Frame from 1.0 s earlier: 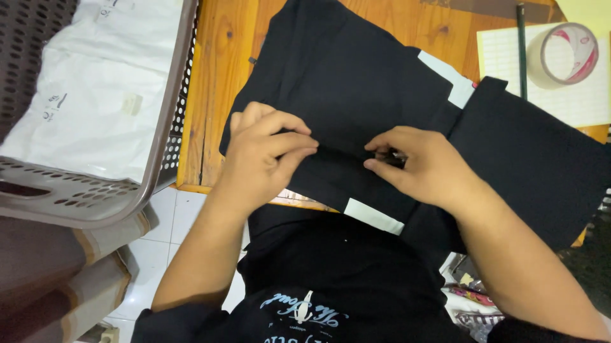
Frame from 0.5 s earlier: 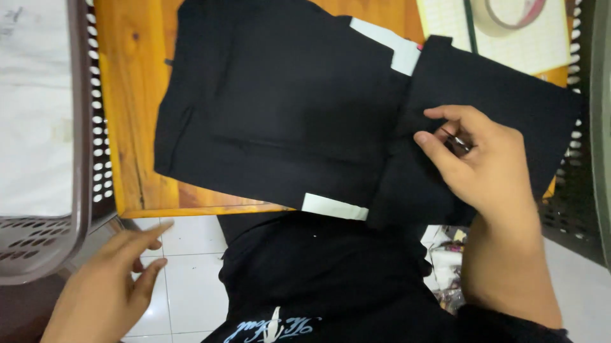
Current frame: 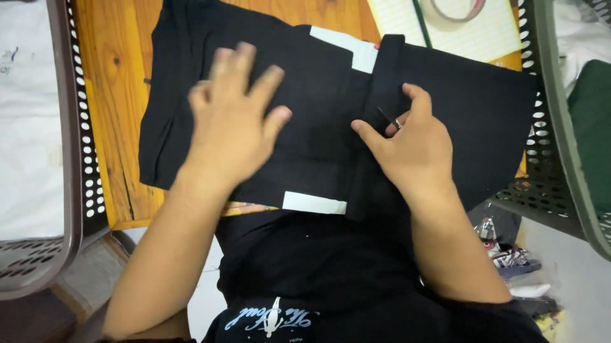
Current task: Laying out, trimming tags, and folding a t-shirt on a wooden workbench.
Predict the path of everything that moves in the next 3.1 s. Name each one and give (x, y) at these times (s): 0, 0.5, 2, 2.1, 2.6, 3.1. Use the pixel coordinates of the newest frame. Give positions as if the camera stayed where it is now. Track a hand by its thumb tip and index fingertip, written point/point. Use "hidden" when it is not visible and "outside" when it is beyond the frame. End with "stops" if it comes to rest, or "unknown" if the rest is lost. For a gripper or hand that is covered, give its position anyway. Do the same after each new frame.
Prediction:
black t-shirt: (334, 119) (337, 121) (271, 120) (268, 116) (274, 120) (240, 120)
small black thread snips: (393, 122) (386, 112) (577, 83) (557, 78) (497, 46) (414, 1)
left hand: (281, 114)/(271, 72) (224, 100)/(194, 96) outside (39, 73)/outside (384, 234)/(392, 154) (319, 203)/(284, 146)
right hand: (360, 125)/(404, 93) (363, 121)/(401, 82) (524, 72)/(595, 13) (498, 70)/(560, 8) (502, 60)/(517, 20) (351, 6)/outside

